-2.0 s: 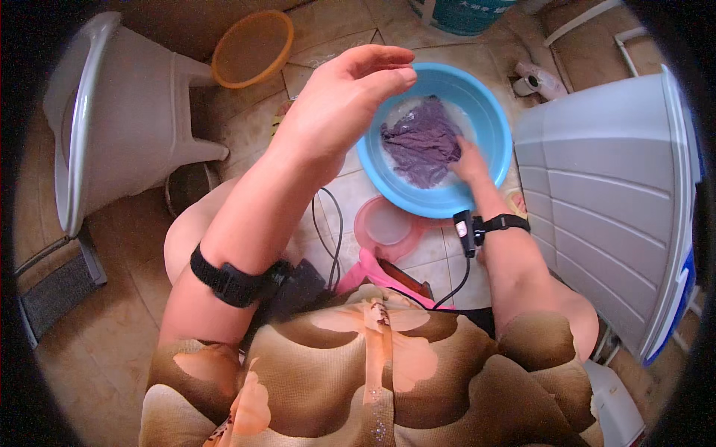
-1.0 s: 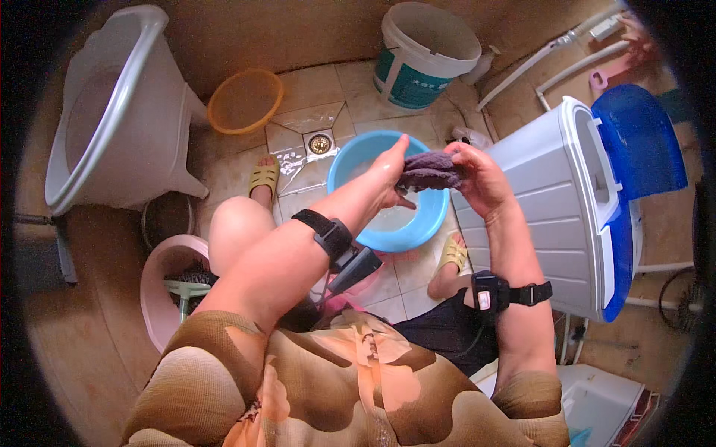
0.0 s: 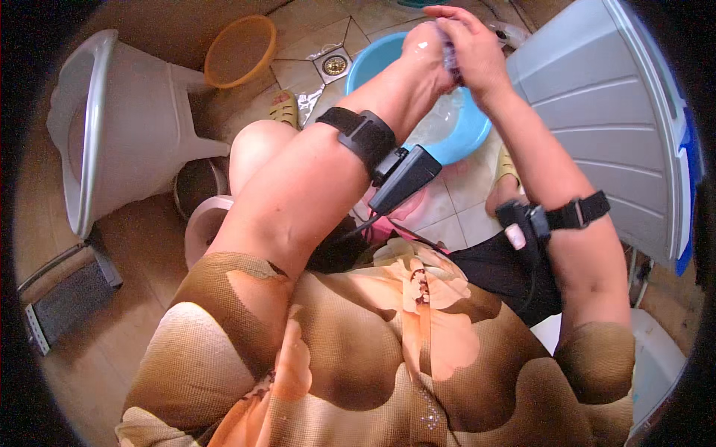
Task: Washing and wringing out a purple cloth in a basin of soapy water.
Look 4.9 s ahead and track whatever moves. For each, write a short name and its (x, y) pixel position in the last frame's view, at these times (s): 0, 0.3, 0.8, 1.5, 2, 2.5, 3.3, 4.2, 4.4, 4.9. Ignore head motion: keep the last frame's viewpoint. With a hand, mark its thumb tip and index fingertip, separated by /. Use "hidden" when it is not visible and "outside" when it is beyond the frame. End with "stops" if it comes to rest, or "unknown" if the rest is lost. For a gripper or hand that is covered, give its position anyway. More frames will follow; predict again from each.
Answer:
purple cloth: (450, 56) (457, 57) (446, 51) (458, 51) (410, 22) (475, 33) (482, 17) (451, 24) (448, 39) (451, 22)
left hand: (442, 19)/(452, 20) (451, 22)/(462, 20) (421, 6)/(450, 10) (447, 17)/(471, 24) outside (457, 14)/(441, 10) outside (456, 30)/outside (452, 31)/outside (443, 16)/(434, 6)
right hand: (428, 21)/(425, 15) (455, 24)/(445, 13) (439, 19)/(428, 6) (456, 17)/(452, 5) (412, 18)/outside (516, 11)/(493, 12) outside (479, 27)/(471, 14) (468, 30)/(460, 26) (498, 11)/(488, 8)

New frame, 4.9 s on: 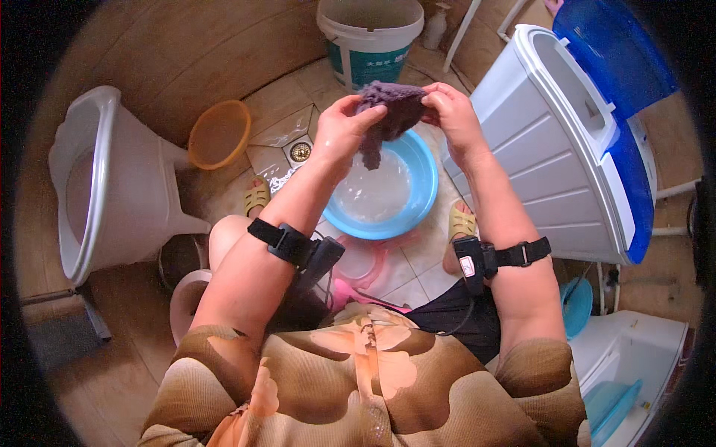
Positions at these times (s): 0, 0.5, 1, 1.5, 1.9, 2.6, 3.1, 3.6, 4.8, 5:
purple cloth: (389, 114) (396, 137) (391, 107) (390, 120) (389, 123) (379, 140) (402, 117) (390, 133) (396, 160) (377, 147)
left hand: (382, 111)/(377, 101) (378, 108)/(386, 102) (355, 98)/(364, 98) (333, 99)/(343, 98) (314, 90)/(329, 92) (355, 96)/(384, 101) (373, 104)/(408, 128) (347, 101)/(377, 105) (385, 104)/(407, 111) (357, 94)/(382, 103)
right hand: (426, 97)/(418, 96) (406, 109)/(393, 109) (427, 86)/(429, 85) (432, 81)/(443, 84) (415, 80)/(408, 75) (400, 109)/(380, 116) (432, 72)/(400, 77) (391, 96)/(393, 99) (388, 97)/(400, 111) (351, 100)/(367, 113)

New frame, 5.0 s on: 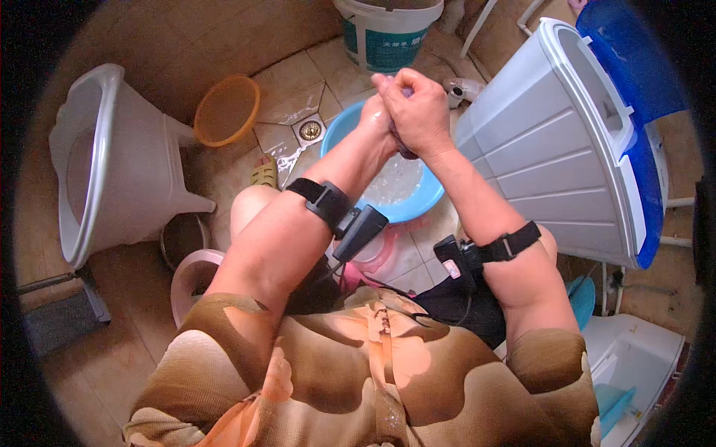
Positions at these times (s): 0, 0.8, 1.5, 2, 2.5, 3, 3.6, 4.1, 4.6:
purple cloth: (403, 129) (413, 90) (417, 109) (418, 113) (394, 93) (374, 114) (404, 94) (423, 119) (414, 122)
left hand: (385, 73)/(411, 84) (399, 74)/(427, 81) (410, 82)/(428, 85) (414, 86)/(431, 90) (376, 82)/(401, 85) (352, 78)/(385, 74) (392, 82)/(409, 89) (424, 79)/(440, 88) (413, 87)/(433, 92)
right hand: (380, 78)/(395, 93) (400, 83)/(413, 82) (409, 79)/(416, 83) (418, 77)/(428, 80) (377, 88)/(389, 81) (357, 114)/(371, 105) (379, 88)/(393, 89) (417, 75)/(428, 83) (410, 76)/(417, 85)

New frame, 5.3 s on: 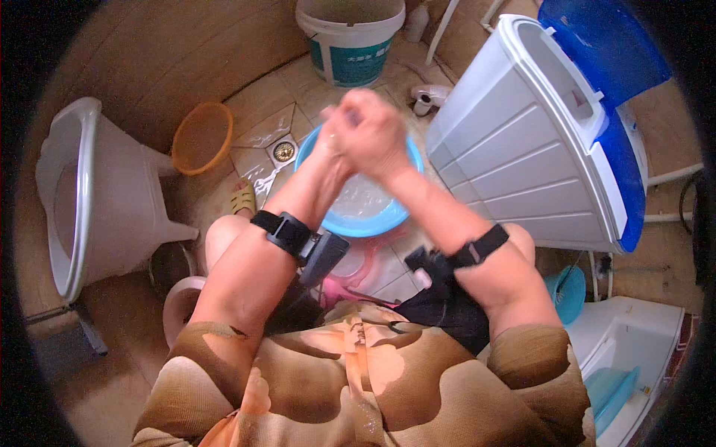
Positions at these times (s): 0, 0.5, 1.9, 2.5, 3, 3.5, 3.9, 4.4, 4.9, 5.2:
purple cloth: (352, 116) (373, 130) (367, 138) (361, 137) (387, 120) (373, 114) (362, 116) (386, 108) (353, 118) (349, 111)
left hand: (343, 90)/(360, 96) (372, 98)/(389, 102) (356, 110)/(368, 111) (363, 118)/(372, 121) (368, 98)/(388, 98) (366, 98)/(383, 102) (362, 98)/(379, 104) (349, 90)/(368, 91) (358, 91)/(377, 99) (345, 92)/(362, 96)
right hand: (332, 111)/(345, 115) (368, 87)/(379, 98) (352, 118)/(357, 110) (355, 116)/(365, 126) (402, 73)/(394, 90) (353, 102)/(366, 115) (355, 93)/(365, 109) (395, 87)/(392, 85) (343, 119)/(357, 109) (335, 109)/(349, 99)

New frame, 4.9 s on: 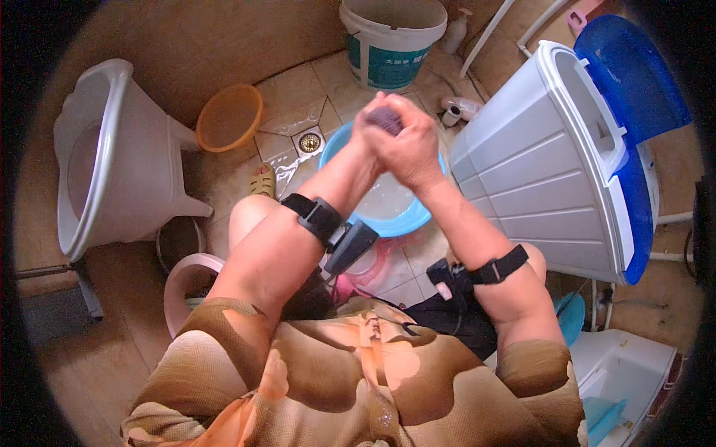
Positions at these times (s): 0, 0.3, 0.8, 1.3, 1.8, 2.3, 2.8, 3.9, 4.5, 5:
purple cloth: (384, 120) (380, 113) (411, 124) (423, 110) (390, 124) (417, 135) (407, 132) (412, 117) (414, 96) (420, 122)
left hand: (390, 95)/(408, 105) (378, 94)/(394, 100) (390, 100)/(408, 104) (411, 95)/(424, 101) (396, 99)/(408, 109) (403, 101)/(419, 110) (393, 99)/(417, 105) (393, 93)/(413, 100) (395, 86)/(409, 90) (396, 88)/(414, 92)
right hand: (375, 119)/(389, 111) (369, 109)/(383, 101) (387, 104)/(400, 102) (451, 70)/(443, 82) (385, 110)/(397, 113) (405, 96)/(415, 106) (409, 96)/(419, 109) (387, 95)/(403, 97) (392, 93)/(396, 88) (397, 90)/(407, 86)

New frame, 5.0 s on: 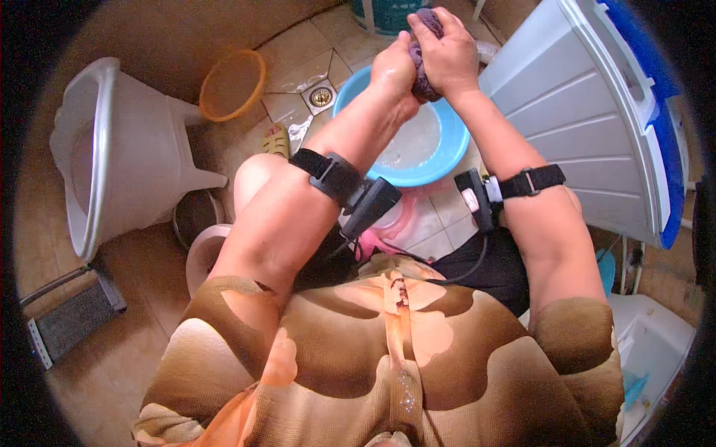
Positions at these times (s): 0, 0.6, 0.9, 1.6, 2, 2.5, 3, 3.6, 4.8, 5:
purple cloth: (422, 56) (414, 32) (384, 53) (421, 60) (426, 57) (417, 72) (414, 78) (402, 66) (425, 45) (388, 43)
left hand: (388, 23)/(409, 26) (379, 12)/(402, 13) (367, 27)/(393, 30) (397, 25)/(420, 29) (405, 18)/(426, 27) (403, 33)/(427, 40) (390, 29)/(414, 33) (360, 17)/(405, 24) (370, 33)/(405, 42) (390, 24)/(414, 32)
right hand: (389, 23)/(400, 18) outside/(431, 4) (367, 36)/(381, 40) (397, 23)/(408, 30) (441, 9)/(431, 20) (388, 20)/(404, 29) (387, 16)/(397, 26) (393, 23)/(396, 27) outside/(429, 2) (369, 26)/(385, 31)

